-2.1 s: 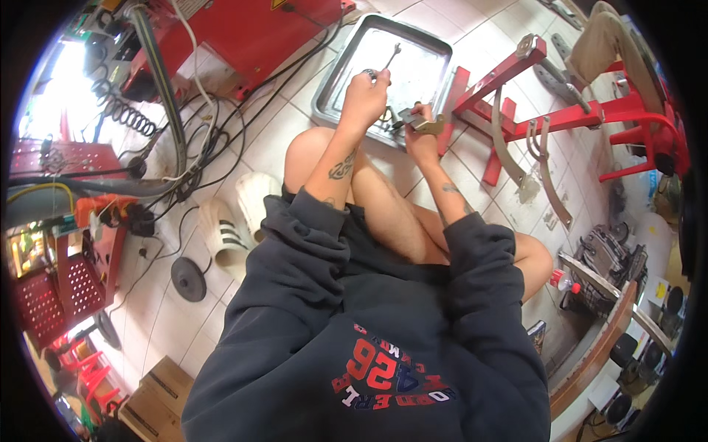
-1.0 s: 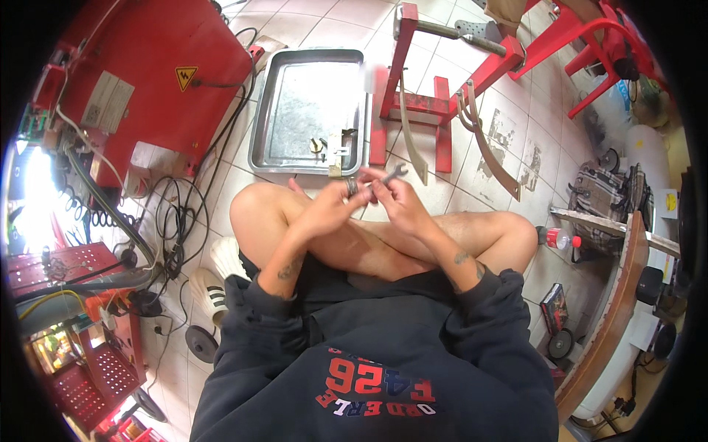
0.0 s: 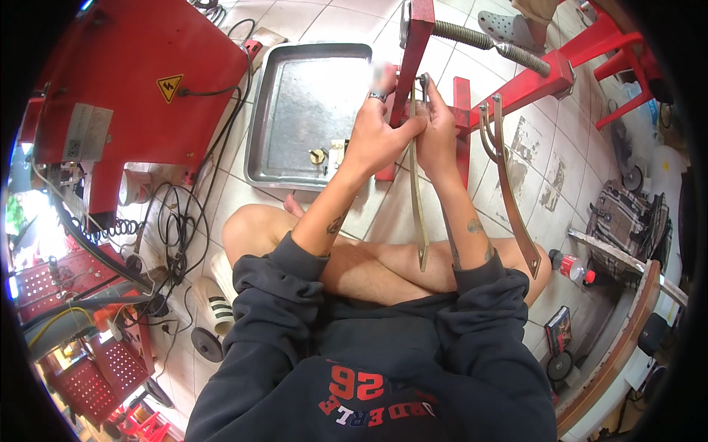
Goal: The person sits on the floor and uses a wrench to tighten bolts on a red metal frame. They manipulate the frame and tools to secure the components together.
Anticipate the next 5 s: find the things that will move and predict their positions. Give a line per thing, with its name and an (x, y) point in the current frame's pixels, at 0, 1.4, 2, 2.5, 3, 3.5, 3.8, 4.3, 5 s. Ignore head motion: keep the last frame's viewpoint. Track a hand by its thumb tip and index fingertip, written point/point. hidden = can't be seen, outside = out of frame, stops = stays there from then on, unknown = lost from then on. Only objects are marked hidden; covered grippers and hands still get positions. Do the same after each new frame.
right hand: (416, 101)/(420, 75) (400, 115)/(412, 82) (417, 115)/(411, 105) (424, 110)/(425, 96) (428, 110)/(431, 96) (430, 113)/(431, 100) (427, 115)/(428, 102) (406, 127)/(411, 101) (396, 115)/(412, 89)

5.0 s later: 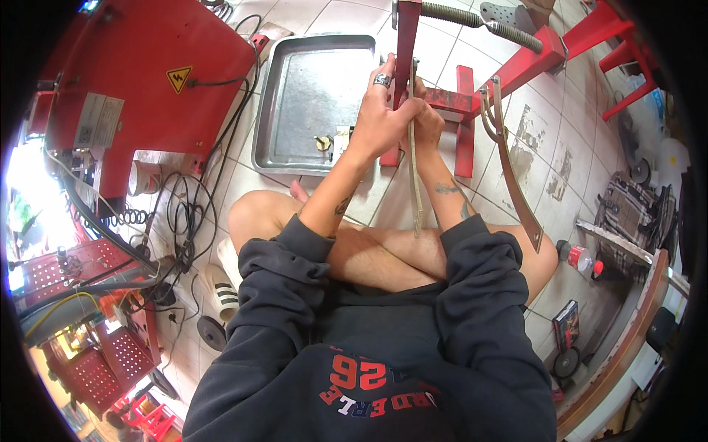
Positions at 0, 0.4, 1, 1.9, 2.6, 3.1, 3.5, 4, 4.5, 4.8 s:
silver combination wrench: (416, 73) (412, 74) (416, 70) (417, 68) (417, 43) (436, 42) (436, 74) (429, 57) (415, 62) (420, 63)
curved flat metal bar: (414, 158) (408, 159) (412, 159) (408, 161) (408, 162) (407, 160) (409, 159) (409, 158) (405, 160) (432, 158)
right hand: (399, 102)/(414, 76) (406, 99)/(415, 74) (402, 114)/(412, 72) (412, 69)/(398, 53) (413, 14)/(408, 16) (449, 29)/(444, 24) (454, 66)/(440, 69) (414, 44)/(411, 67) (405, 59)/(412, 55) (444, 66)/(443, 55)

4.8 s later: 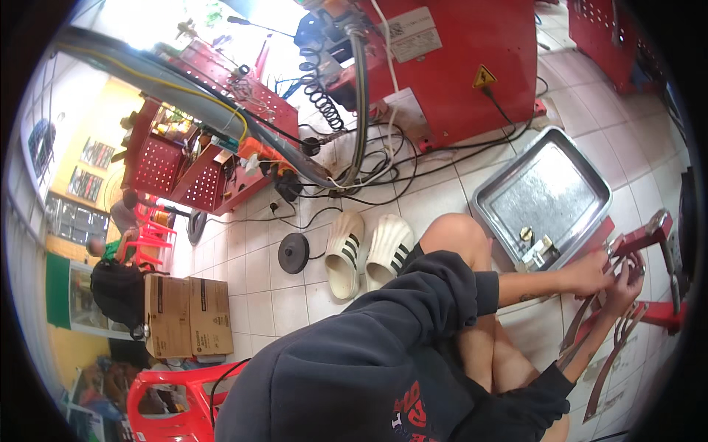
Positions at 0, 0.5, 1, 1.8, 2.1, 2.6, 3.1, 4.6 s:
silver combination wrench: (624, 248) (627, 255) (630, 263) (632, 263) (631, 262) (632, 267) (629, 263) (621, 282)
curved flat metal bar: (577, 317) (571, 307) (563, 297) (566, 292) (567, 293) (566, 293) (565, 295) (564, 302)
right hand: (630, 261)/(634, 252) (616, 256)/(630, 241) (628, 247)/(624, 243) (627, 243)/(623, 242) (627, 241)/(621, 245) (626, 246)/(625, 242) (626, 243)/(627, 241) (620, 270)/(608, 268)

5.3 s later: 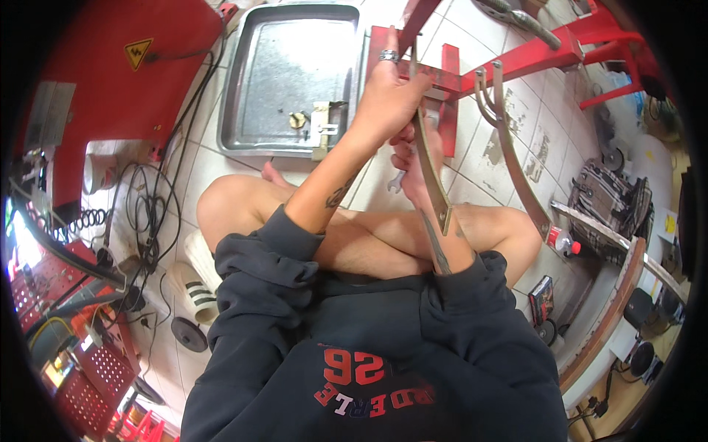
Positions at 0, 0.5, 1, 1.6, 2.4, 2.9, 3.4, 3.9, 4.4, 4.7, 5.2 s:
silver combination wrench: (407, 160) (434, 165) (413, 170) (423, 143) (435, 144) (417, 135) (425, 136) (399, 156) (310, 132) (278, 115) (248, 83)
curved flat metal bar: (425, 149) (433, 130) (425, 127) (429, 132) (440, 126) (420, 125) (427, 124) (400, 143) (303, 117) (270, 108) (287, 106)
small dark bolt: hidden (416, 32) (416, 32) (409, 31) (406, 30) (380, 24) (355, 20) (295, 93) stops
left hand: (428, 81)/(385, 34) (427, 64)/(383, 37) (423, 65)/(386, 31) (387, 27)/(386, 24) (385, 27)/(384, 26) (386, 27)/(385, 24) (340, 19)/(345, 20) (290, 80)/(285, 80) (258, 100)/(255, 98) (259, 83)/(260, 82) (266, 78)/(269, 75)
right hand: (426, 109)/(403, 119) (423, 144)/(423, 100) (405, 145)/(406, 101) (414, 143)/(411, 98) (424, 133)/(416, 96) (408, 134)/(408, 92) (413, 134)/(410, 92) (387, 158)/(391, 116) (298, 140)/(305, 131) (272, 117)/(282, 118) (332, 169)/(333, 174)

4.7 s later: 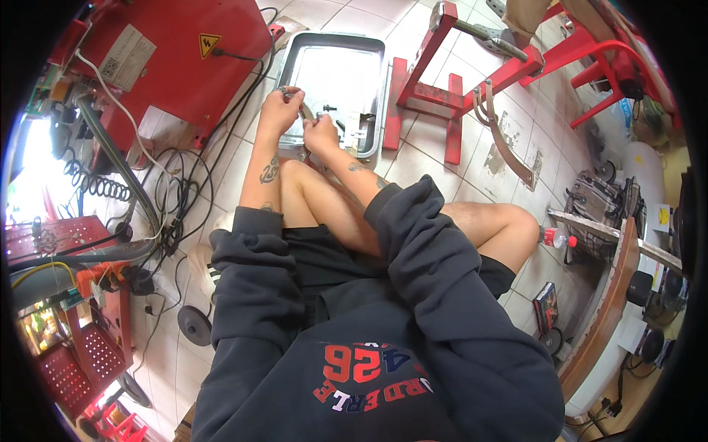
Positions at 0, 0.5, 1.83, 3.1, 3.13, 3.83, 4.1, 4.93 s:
silver combination wrench: (313, 124) (296, 90) (426, 139) (457, 124) (458, 121) (467, 118) (455, 111) (474, 110)
left hand: (303, 92)/(302, 93) (312, 88)/(312, 87) (421, 124)/(440, 121) (463, 137)/(455, 121) (463, 137)/(455, 120) (469, 133)/(461, 114) (458, 118)/(457, 101) (473, 121)/(470, 98)
right hand: (308, 124)/(316, 127) (361, 164)/(361, 170) (499, 90)/(495, 81) (494, 107)/(491, 102) (494, 107)/(491, 102) (493, 107)/(492, 103) (491, 108)/(489, 104) (496, 118)/(492, 105)

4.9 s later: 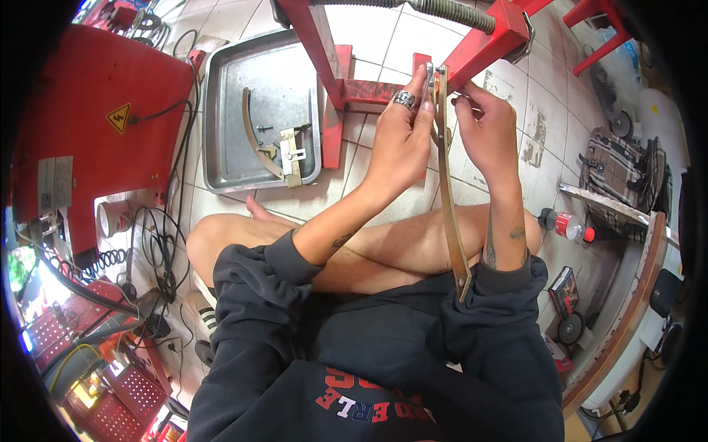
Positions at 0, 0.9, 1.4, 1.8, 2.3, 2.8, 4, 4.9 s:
silver combination wrench: (427, 93) (430, 114) (428, 110) (431, 91) (431, 90) (431, 90) hidden (432, 90)
left hand: (427, 110)/(419, 75) (435, 142)/(429, 77) (425, 143)/(429, 75) (410, 121)/(428, 70) (413, 117)/(427, 69) (409, 125)/(427, 69) (459, 27)/(452, 46) (423, 129)/(420, 118)
right hand: (464, 96)/(456, 76) (462, 98)/(454, 76) (460, 98)/(451, 79) (457, 97)/(452, 76) (459, 96)/(450, 81) (462, 100)/(453, 79) (449, 92)/(446, 81) (449, 90)/(446, 78)

